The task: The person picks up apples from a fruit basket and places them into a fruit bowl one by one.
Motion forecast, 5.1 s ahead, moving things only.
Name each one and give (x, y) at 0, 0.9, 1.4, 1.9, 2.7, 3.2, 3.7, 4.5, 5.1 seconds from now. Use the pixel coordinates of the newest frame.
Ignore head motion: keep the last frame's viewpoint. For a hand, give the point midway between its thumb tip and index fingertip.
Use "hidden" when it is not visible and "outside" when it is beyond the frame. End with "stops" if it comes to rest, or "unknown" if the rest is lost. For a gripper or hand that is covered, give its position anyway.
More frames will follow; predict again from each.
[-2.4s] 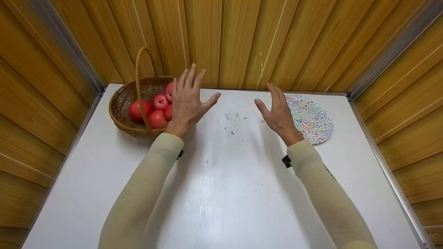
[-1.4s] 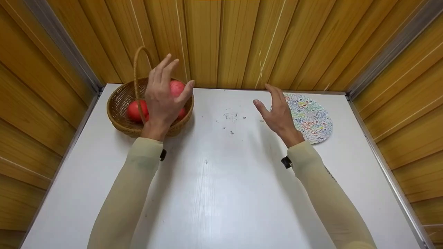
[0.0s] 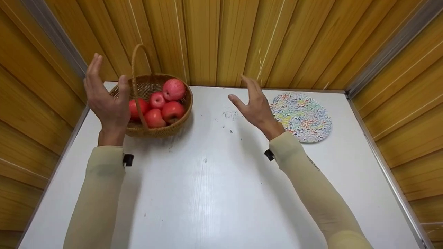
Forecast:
left hand: (115, 70) (107, 82) (111, 92) (112, 98) (109, 99) (109, 100) (109, 103) stops
right hand: (239, 88) (224, 88) (221, 91) (214, 92) (199, 96) (192, 99) (189, 101) (193, 104) (194, 107)

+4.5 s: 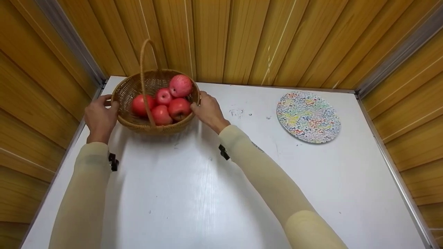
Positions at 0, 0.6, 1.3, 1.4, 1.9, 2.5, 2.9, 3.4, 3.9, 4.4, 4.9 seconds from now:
wicker basket with handle: (156, 101) (157, 102) (162, 101) (162, 102) (169, 102) (177, 103) (181, 103) stops
left hand: (117, 99) (118, 99) (123, 99) (122, 98) (130, 99) (138, 100) (143, 101) stops
right hand: (199, 101) (200, 104) (206, 105) (207, 105) (214, 105) (222, 104) (226, 105) (228, 104) (228, 104) (228, 103) (226, 101)

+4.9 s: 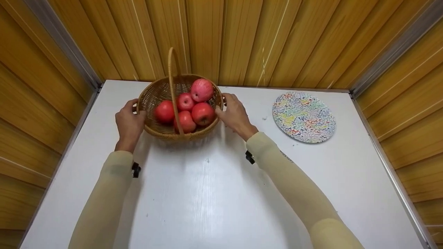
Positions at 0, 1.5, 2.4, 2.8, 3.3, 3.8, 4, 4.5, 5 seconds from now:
pinkish-red apple: (202, 90) (200, 91) (199, 92) (199, 91) (199, 90) (198, 91) (199, 91) (212, 90) (226, 90)
right hand: (222, 103) (202, 96) (200, 93) (200, 94) (199, 91) (202, 91) (205, 91) (220, 89) (235, 89)

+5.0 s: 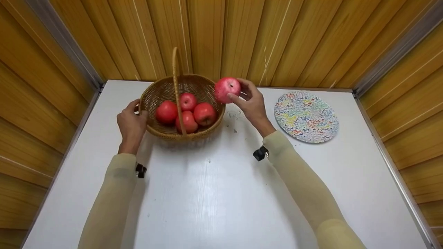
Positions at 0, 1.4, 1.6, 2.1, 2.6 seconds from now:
pinkish-red apple: (227, 90) (249, 90) (251, 90) (258, 91) (268, 89)
right hand: (236, 89) (258, 89) (261, 89) (267, 90) (277, 88)

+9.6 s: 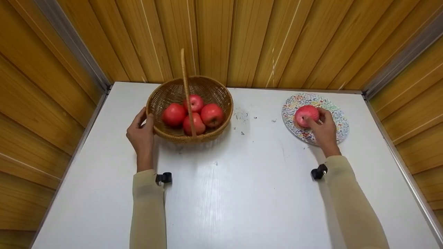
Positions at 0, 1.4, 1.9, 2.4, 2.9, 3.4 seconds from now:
right hand: (316, 114) (314, 112) (310, 118) (312, 116) (313, 114) (292, 101)

